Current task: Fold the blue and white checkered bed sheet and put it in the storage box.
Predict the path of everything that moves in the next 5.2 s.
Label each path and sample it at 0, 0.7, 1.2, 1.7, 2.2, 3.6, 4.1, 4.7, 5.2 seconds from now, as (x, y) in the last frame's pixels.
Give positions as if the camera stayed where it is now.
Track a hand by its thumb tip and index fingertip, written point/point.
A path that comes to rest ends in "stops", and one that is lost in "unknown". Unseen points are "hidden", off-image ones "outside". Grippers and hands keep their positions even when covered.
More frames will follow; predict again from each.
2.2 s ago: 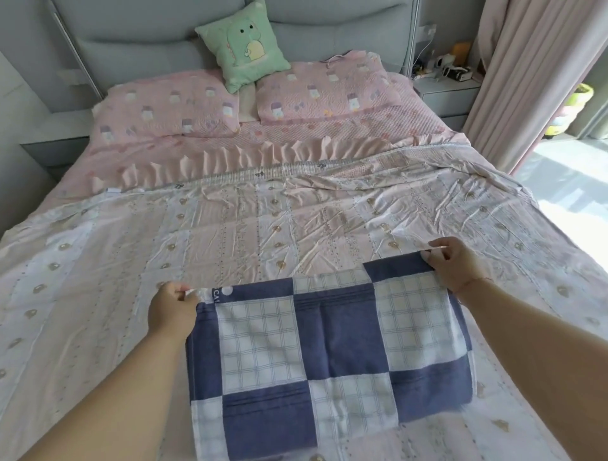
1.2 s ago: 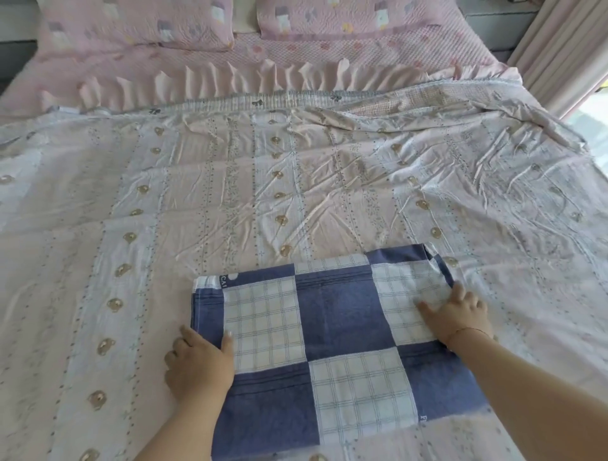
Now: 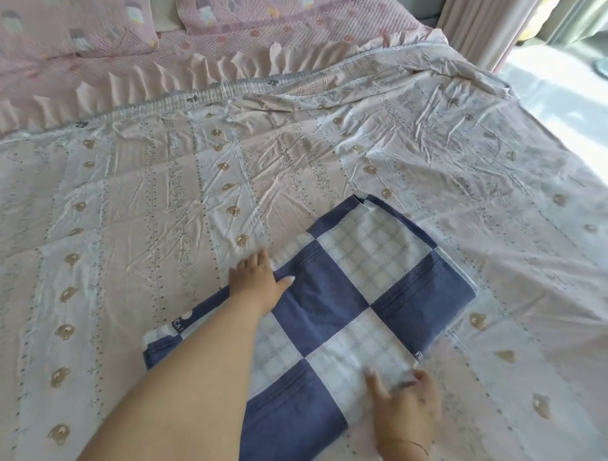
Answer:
blue and white checkered bed sheet: (325, 328) (337, 334) (213, 71) (297, 346) (295, 337) hidden hidden hidden hidden
left hand: (291, 273)/(259, 248) (258, 256)/(273, 254) (131, 185)/(132, 135) (247, 386)/(215, 401) (213, 326)/(201, 349) unknown
right hand: (365, 361)/(411, 369) (412, 281)/(405, 262) (341, 61)/(342, 84) (361, 329)/(388, 344) (335, 282)/(354, 284) unknown

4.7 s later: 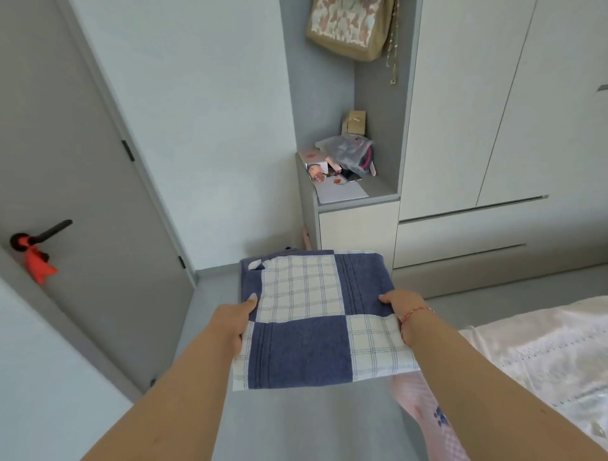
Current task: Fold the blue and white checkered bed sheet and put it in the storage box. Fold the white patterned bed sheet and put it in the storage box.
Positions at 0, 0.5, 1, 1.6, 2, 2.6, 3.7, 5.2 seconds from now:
blue and white checkered bed sheet: (321, 317) (280, 249) (261, 228) (265, 248) (272, 285) (280, 318) (280, 321) (282, 311)
left hand: (260, 295)/(260, 313) (237, 246)/(241, 250) (228, 228)/(231, 228) (237, 249)/(240, 252) (246, 282)/(246, 288) (255, 320)/(253, 324) (273, 316)/(263, 312) (268, 216)/(267, 213)
right hand: (378, 300)/(380, 299) (320, 238)/(326, 242) (294, 223)/(297, 228) (288, 242)/(292, 247) (293, 278)/(298, 283) (300, 310)/(303, 314) (283, 314)/(290, 307) (283, 201)/(289, 217)

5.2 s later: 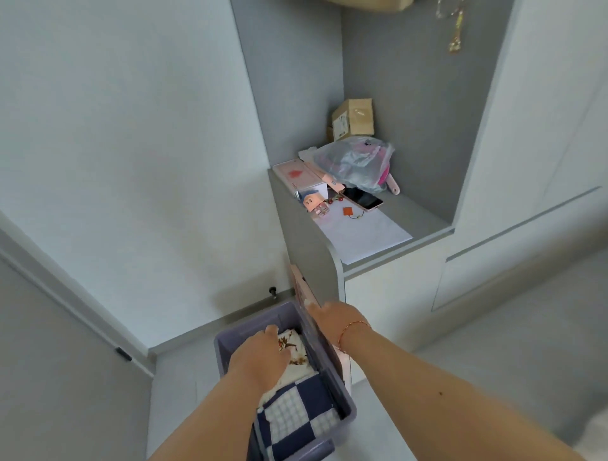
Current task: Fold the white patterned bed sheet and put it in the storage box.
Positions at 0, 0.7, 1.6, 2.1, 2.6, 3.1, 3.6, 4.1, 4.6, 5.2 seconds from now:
left hand: (286, 340)/(277, 322) (557, 422)/(526, 398) outside outside outside (537, 411)/(541, 422) outside outside outside outside
right hand: (306, 299)/(318, 319) outside outside outside outside outside outside outside outside outside

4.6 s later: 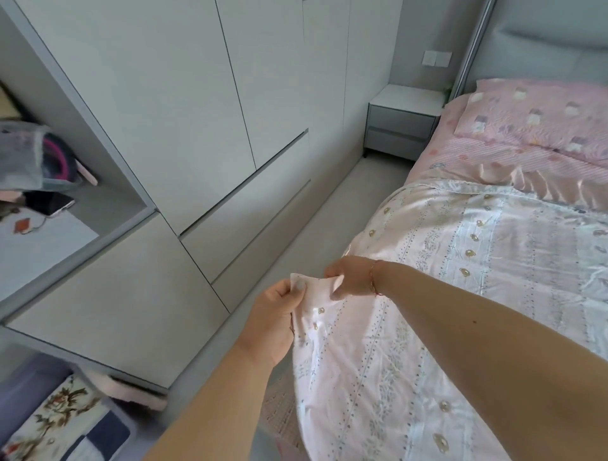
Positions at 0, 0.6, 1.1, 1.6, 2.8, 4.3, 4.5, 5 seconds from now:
white patterned bed sheet: (494, 276) (532, 370) outside outside outside outside outside outside
left hand: (307, 281)/(318, 285) (363, 348)/(385, 340) outside outside unknown
right hand: (337, 297)/(327, 292) (466, 322)/(499, 313) outside outside unknown

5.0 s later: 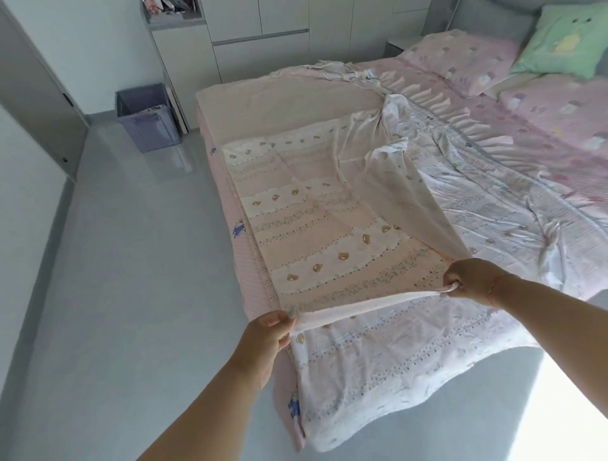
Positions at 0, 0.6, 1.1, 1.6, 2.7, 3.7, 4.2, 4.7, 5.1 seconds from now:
white patterned bed sheet: (389, 233) (435, 253) (479, 295) (510, 347) (360, 242) (360, 242) (366, 230) (397, 223) (377, 240)
left hand: (299, 312)/(303, 323) (320, 384)/(322, 387) outside outside (462, 333)/(464, 330) (526, 224)/(531, 227) (568, 241)/(546, 242) outside (553, 230)/(547, 232)
right hand: (437, 292)/(446, 289) (456, 319)/(455, 314) (514, 395)/(506, 382) outside (568, 352)/(560, 348) (571, 242)/(569, 245) (556, 224)/(539, 223) (596, 220)/outside (557, 219)/(552, 221)

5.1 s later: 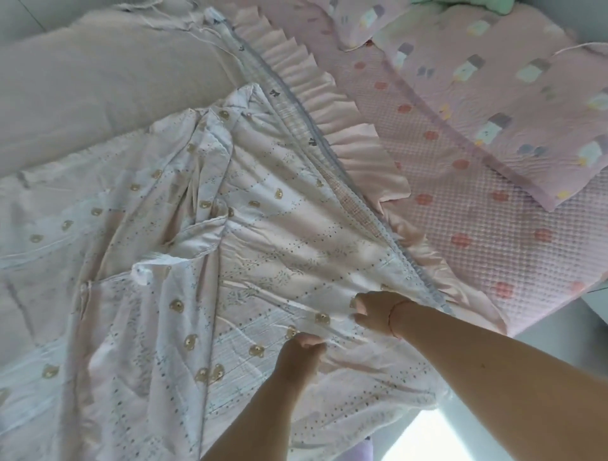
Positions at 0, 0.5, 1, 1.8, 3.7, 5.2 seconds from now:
white patterned bed sheet: (181, 290) (181, 290) (174, 301) (166, 311) hidden (185, 309)
left hand: (328, 347)/(326, 342) (137, 362)/(126, 356) (112, 356)/(110, 341) (116, 378)/(160, 350) unknown
right hand: (351, 313)/(359, 304) (194, 303)/(212, 309) (150, 313)/(164, 317) (149, 301)/(180, 335) unknown

